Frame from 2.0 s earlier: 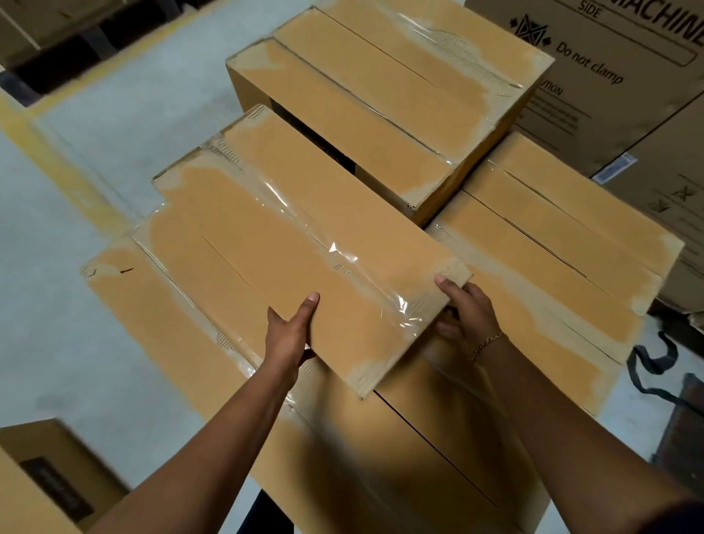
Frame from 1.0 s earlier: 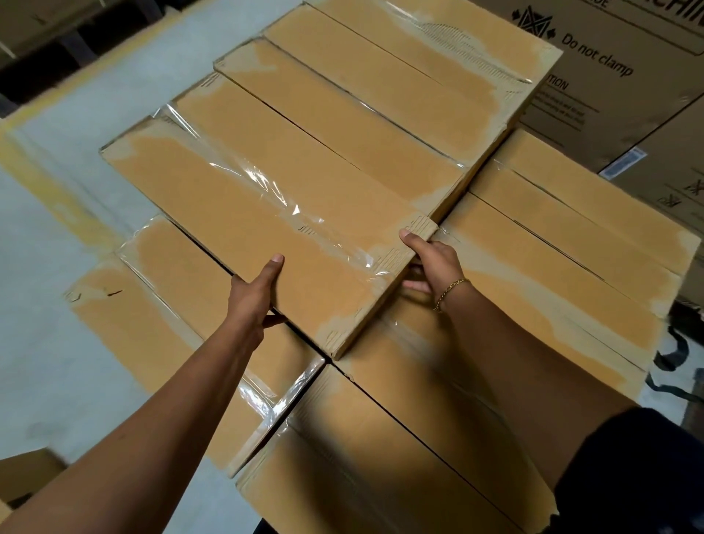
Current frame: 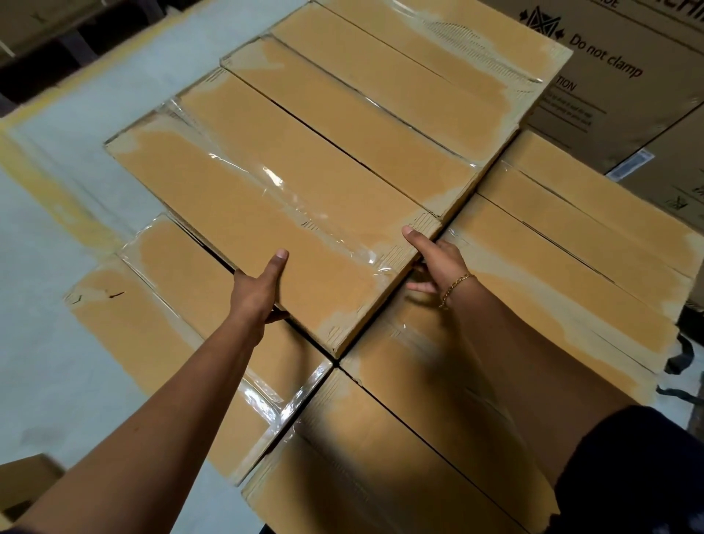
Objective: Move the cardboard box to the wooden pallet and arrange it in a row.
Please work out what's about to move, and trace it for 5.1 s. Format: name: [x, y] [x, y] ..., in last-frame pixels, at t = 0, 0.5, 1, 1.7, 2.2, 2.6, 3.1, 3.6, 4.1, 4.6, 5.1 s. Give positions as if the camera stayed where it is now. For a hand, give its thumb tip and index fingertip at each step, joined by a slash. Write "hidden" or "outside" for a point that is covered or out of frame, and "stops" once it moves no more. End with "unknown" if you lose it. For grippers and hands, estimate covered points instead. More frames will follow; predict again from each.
left hand: [285, 247]/[250, 271] [271, 254]/[230, 265] [186, 313]/[147, 284] outside outside outside outside outside outside outside outside
right hand: [402, 227]/[424, 243] [404, 230]/[447, 240] [380, 293]/[439, 257] outside outside outside outside outside/[45, 526] outside outside outside

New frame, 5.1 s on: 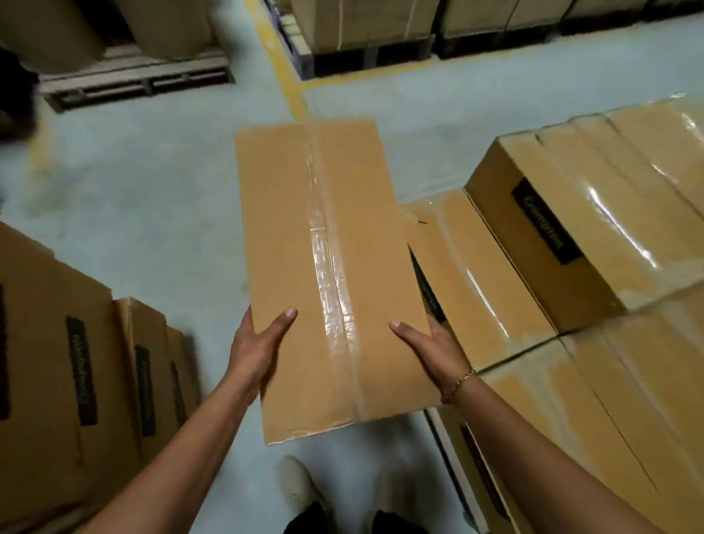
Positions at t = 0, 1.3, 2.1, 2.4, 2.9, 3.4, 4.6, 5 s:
taped brown cardboard box: [330, 275] [547, 305] [532, 305] [532, 304] [515, 278] [500, 259] [485, 243] [485, 246]
left hand: [292, 309]/[274, 299] [553, 334]/[510, 327] [534, 314]/[489, 315] [530, 314]/[496, 315] [513, 285]/[484, 288] [500, 265]/[473, 268] [485, 235]/[448, 242] [488, 237]/[450, 245]
right hand: [392, 320]/[400, 313] [627, 327]/[620, 328] [658, 375]/[645, 400] [639, 373]/[626, 381] [618, 334]/[607, 345] [602, 307]/[592, 323] [592, 287]/[592, 302] [589, 292]/[594, 306]

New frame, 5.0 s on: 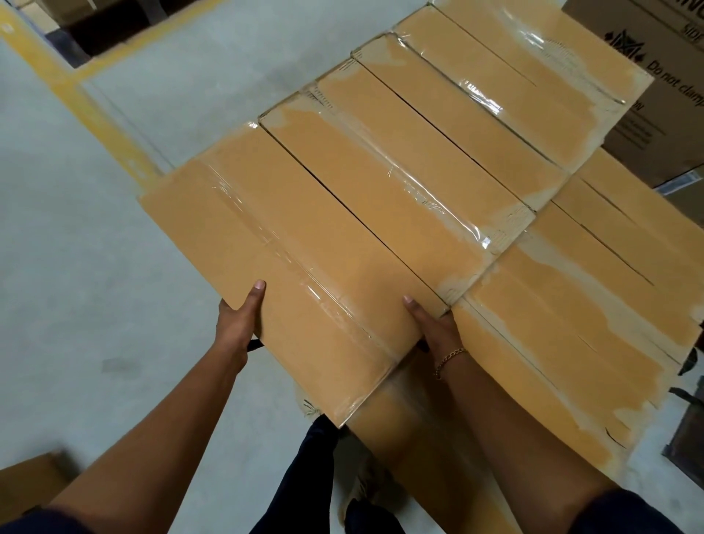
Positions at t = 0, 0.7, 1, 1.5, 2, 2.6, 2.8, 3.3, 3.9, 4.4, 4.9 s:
taped brown cardboard box: [295, 266] [280, 263] stops
left hand: [263, 281]/[239, 295] [192, 465]/[159, 427] outside unknown
right hand: [402, 300]/[423, 300] [350, 419]/[386, 348] outside/[158, 510] outside outside outside outside outside outside outside outside

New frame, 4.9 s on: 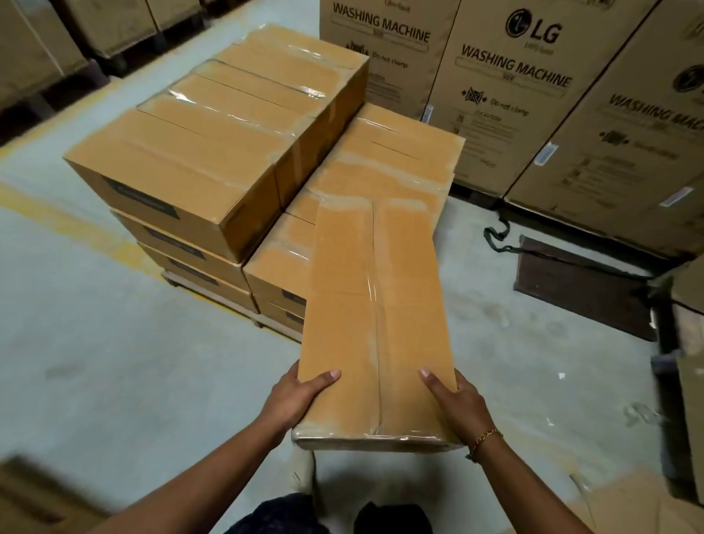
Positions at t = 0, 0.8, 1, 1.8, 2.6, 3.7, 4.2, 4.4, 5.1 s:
taped brown cardboard box: [376, 317] [347, 256] [349, 262] [339, 278] [326, 281] [320, 283] [311, 281] [304, 279] [303, 236]
left hand: [338, 367]/[321, 359] [394, 276]/[369, 293] [397, 269]/[371, 290] [370, 264]/[350, 282] [359, 258]/[339, 279] [355, 258]/[335, 276] [356, 259]/[338, 277] [364, 255]/[344, 274] [328, 356]/[308, 381]
right hand: [425, 366]/[433, 366] [424, 234]/[421, 232] [416, 228]/[413, 222] [397, 224]/[393, 226] [379, 224]/[377, 216] [374, 216]/[371, 214] [379, 221]/[374, 215] [386, 220]/[380, 211] [351, 255]/[333, 244]

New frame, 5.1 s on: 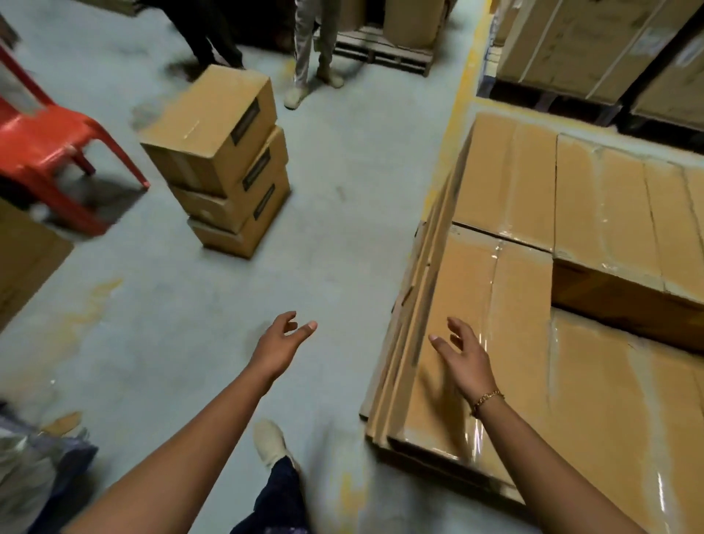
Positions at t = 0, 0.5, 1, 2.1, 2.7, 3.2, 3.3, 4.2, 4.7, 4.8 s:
taped brown cardboard box: [211, 123] [211, 123] [211, 123] [240, 155] [276, 167] [332, 211] [343, 220] [462, 370] outside outside
left hand: [313, 322]/[297, 313] [170, 229]/[169, 234] [166, 136]/[165, 146] [175, 116]/[172, 125] [200, 108]/[201, 113] [226, 128]/[241, 139] [230, 131]/[250, 144] [340, 236]/[361, 238] [464, 517]/[484, 422] outside/[505, 444]
right hand: [432, 337]/[445, 318] [289, 242]/[304, 234] [253, 151]/[265, 152] [209, 121]/[226, 140] [239, 122]/[253, 131] [258, 181]/[274, 194] [259, 193]/[273, 206] [315, 377]/[334, 403] outside outside

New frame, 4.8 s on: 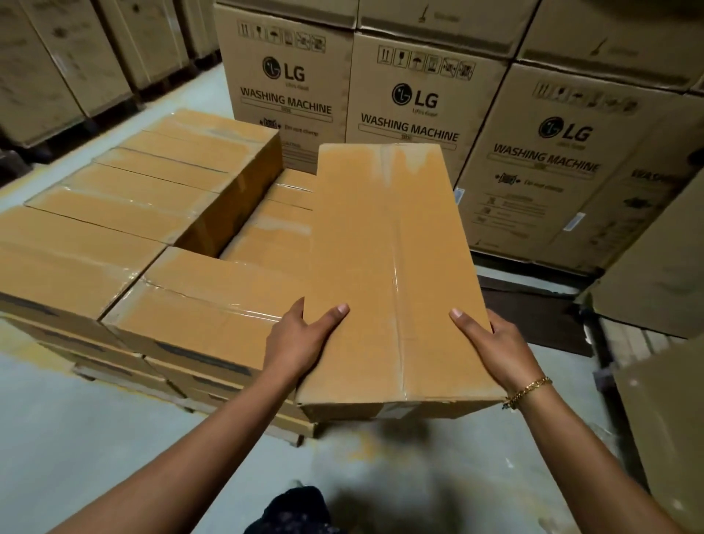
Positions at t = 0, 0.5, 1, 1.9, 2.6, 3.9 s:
taped brown cardboard box: [396, 270] [398, 190] [359, 156] [344, 220] [328, 225] [295, 215]
left hand: [343, 300]/[300, 293] [363, 231]/[325, 239] [342, 200]/[317, 221] [360, 271]/[346, 280] [357, 276]/[361, 311] [334, 273]/[333, 297]
right hand: [456, 308]/[456, 310] [443, 227]/[443, 229] [394, 178]/[394, 190] [372, 231]/[366, 235] [360, 237]/[355, 238] [328, 228]/[326, 231]

